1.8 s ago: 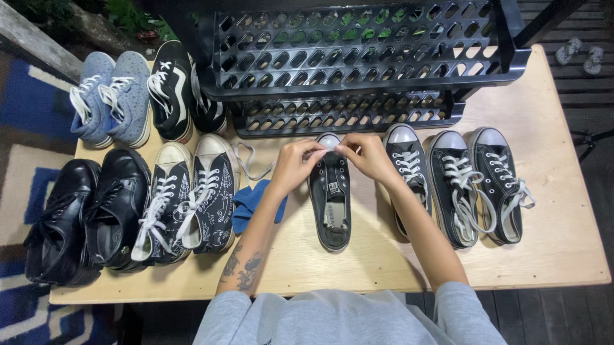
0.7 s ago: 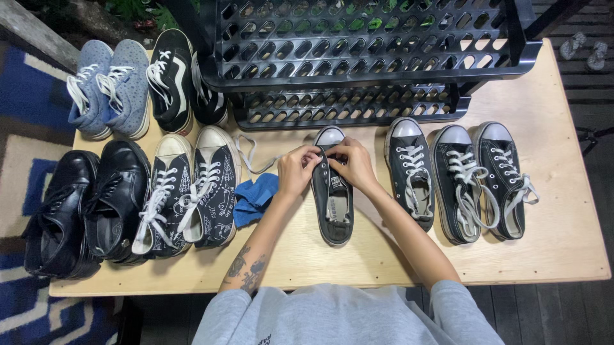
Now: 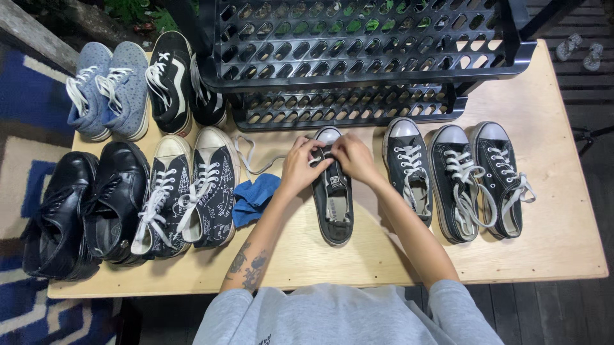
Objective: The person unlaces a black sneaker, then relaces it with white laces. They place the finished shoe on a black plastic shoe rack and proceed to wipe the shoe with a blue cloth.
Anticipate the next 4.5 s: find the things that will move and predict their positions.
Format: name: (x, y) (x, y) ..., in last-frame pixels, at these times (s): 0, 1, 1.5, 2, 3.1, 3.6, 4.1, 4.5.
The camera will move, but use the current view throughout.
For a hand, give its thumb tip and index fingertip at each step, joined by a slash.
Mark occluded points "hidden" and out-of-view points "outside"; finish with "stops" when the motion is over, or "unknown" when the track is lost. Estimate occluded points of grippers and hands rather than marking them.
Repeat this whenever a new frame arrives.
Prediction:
white shoelace: (261, 168) (277, 155) (279, 154) (282, 153) (345, 155) (352, 152) (339, 157) (343, 165)
left hand: (330, 163)/(322, 146) (336, 157)/(336, 150) (341, 156)/(340, 154) (339, 156)/(341, 155) (325, 164)/(312, 148) (304, 150)/(299, 148) (281, 125)/(283, 123) (326, 122)/(341, 97)
right hand: (336, 150)/(337, 148) (348, 159)/(349, 149) (353, 158)/(351, 150) (355, 159)/(352, 149) (433, 123)/(433, 123) (469, 110)/(468, 111) (440, 72)/(436, 75) (405, 70)/(405, 73)

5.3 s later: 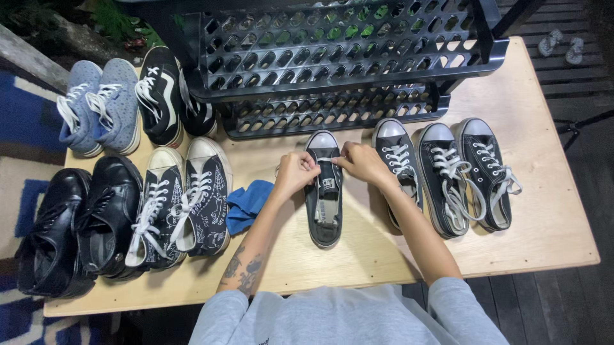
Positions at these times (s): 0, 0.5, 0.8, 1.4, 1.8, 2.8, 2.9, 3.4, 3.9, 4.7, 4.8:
white shoelace: (326, 160) (326, 162) (325, 162) (325, 164) (333, 168) (331, 162) (330, 163) (329, 163) (335, 166) stops
left hand: (318, 169)/(312, 172) (324, 172)/(318, 166) (324, 172)/(314, 165) (302, 151)/(307, 144) (336, 105)/(332, 98) (328, 167)/(323, 150) (327, 168)/(324, 150) (325, 161)/(325, 155) (336, 168)/(336, 161) (335, 172)/(339, 153) (334, 174)/(338, 153)
right hand: (333, 161)/(348, 159) (332, 162)/(345, 158) (338, 163)/(341, 157) (356, 144)/(355, 136) (352, 107)/(349, 97) (345, 160)/(352, 155) (347, 159)/(353, 155) (332, 168)/(353, 160) (352, 175)/(347, 165) (345, 174)/(348, 169) (349, 170)/(351, 165)

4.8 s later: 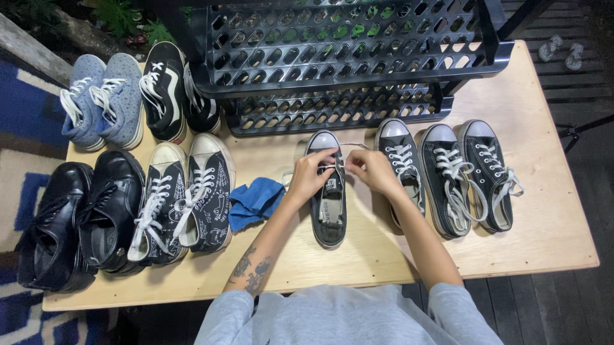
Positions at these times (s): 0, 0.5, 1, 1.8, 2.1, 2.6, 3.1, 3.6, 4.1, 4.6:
white shoelace: (334, 164) (336, 162) (335, 160) (341, 161) (337, 161) (329, 162) (313, 171) (312, 168) (316, 165) (324, 164)
left hand: (332, 170)/(336, 150) (333, 168)/(334, 151) (318, 168)/(319, 146) (310, 167)/(308, 146) (310, 167)/(304, 163) (306, 169)/(304, 166) (306, 173)/(306, 171) (300, 173)/(297, 171) (244, 176)/(239, 170) (307, 172)/(300, 171)
right hand: (347, 167)/(349, 162) (343, 167)/(345, 163) (355, 150)/(354, 152) (411, 167)/(411, 171) (368, 188)/(363, 181) (337, 140)/(341, 136) (320, 168)/(321, 166) (318, 174)/(318, 161) (330, 171)/(342, 154) (350, 167)/(357, 165)

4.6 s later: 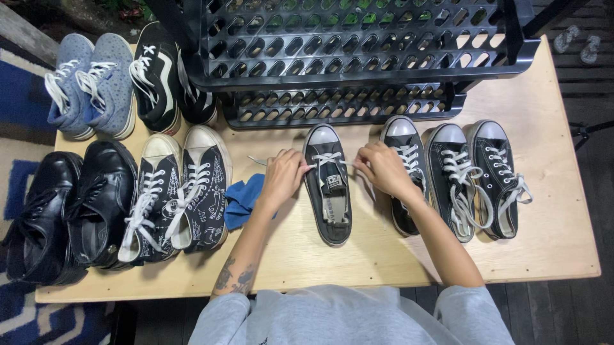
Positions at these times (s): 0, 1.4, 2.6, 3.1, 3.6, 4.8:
white shoelace: (327, 160) (329, 155) (329, 156) (338, 160) stops
left hand: (309, 167)/(302, 167) (310, 159)/(306, 167) (295, 146)/(294, 144) (337, 166)/(336, 163) (344, 167)/(340, 163) (321, 167)/(317, 169)
right hand: (354, 164)/(361, 162) (346, 159)/(349, 169) (333, 175)/(352, 167) (351, 168)/(352, 165) (353, 165)/(352, 163) (396, 157)/(397, 152)

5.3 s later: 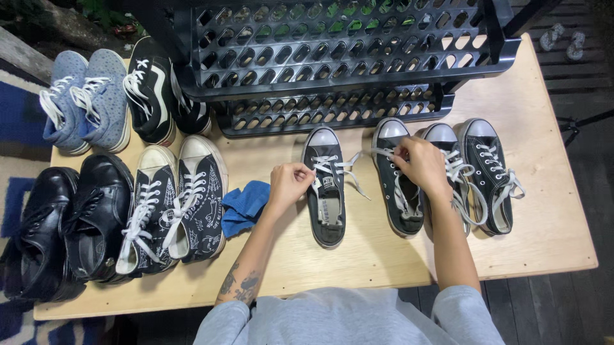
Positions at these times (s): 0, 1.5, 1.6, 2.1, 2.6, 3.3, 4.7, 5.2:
white shoelace: (335, 164) (320, 166) (320, 167) (318, 166) (320, 165) (320, 167) (326, 165) (327, 166)
left hand: (313, 172)/(311, 173) (304, 177)/(303, 175) (294, 180)/(292, 178) (306, 177)/(298, 170) (304, 170)/(308, 175) (275, 176)/(263, 159) (309, 170)/(312, 180) (259, 165)/(256, 179)
right hand: (392, 157)/(401, 152) (323, 183)/(329, 164) (325, 183)/(335, 159) (312, 188)/(327, 181) (323, 179)/(330, 176) (343, 167)/(350, 162) (345, 172)/(347, 183) (395, 155)/(397, 163)

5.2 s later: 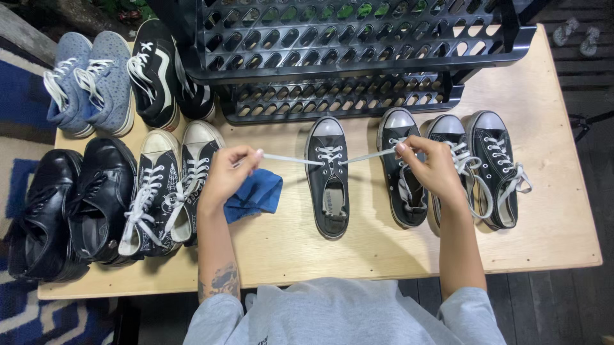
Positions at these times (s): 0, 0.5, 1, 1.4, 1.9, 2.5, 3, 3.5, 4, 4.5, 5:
left hand: (260, 154)/(258, 168) (282, 143)/(282, 152) (333, 169)/(334, 164) (334, 172)/(333, 170) (338, 170)/(336, 167) (336, 171)/(333, 163) (326, 166)/(315, 173) (315, 160)/(309, 169) (317, 163)/(310, 171) (316, 169)/(315, 170) (312, 168)/(314, 171)
right hand: (398, 146)/(401, 154) (330, 179)/(346, 173) (346, 170)/(346, 167) (347, 170)/(347, 168) (347, 167)/(346, 167) (365, 166)/(366, 166) (353, 154)/(350, 160) (359, 159)/(357, 165) (361, 190)/(361, 190) (378, 154)/(378, 153) (324, 178)/(324, 170)

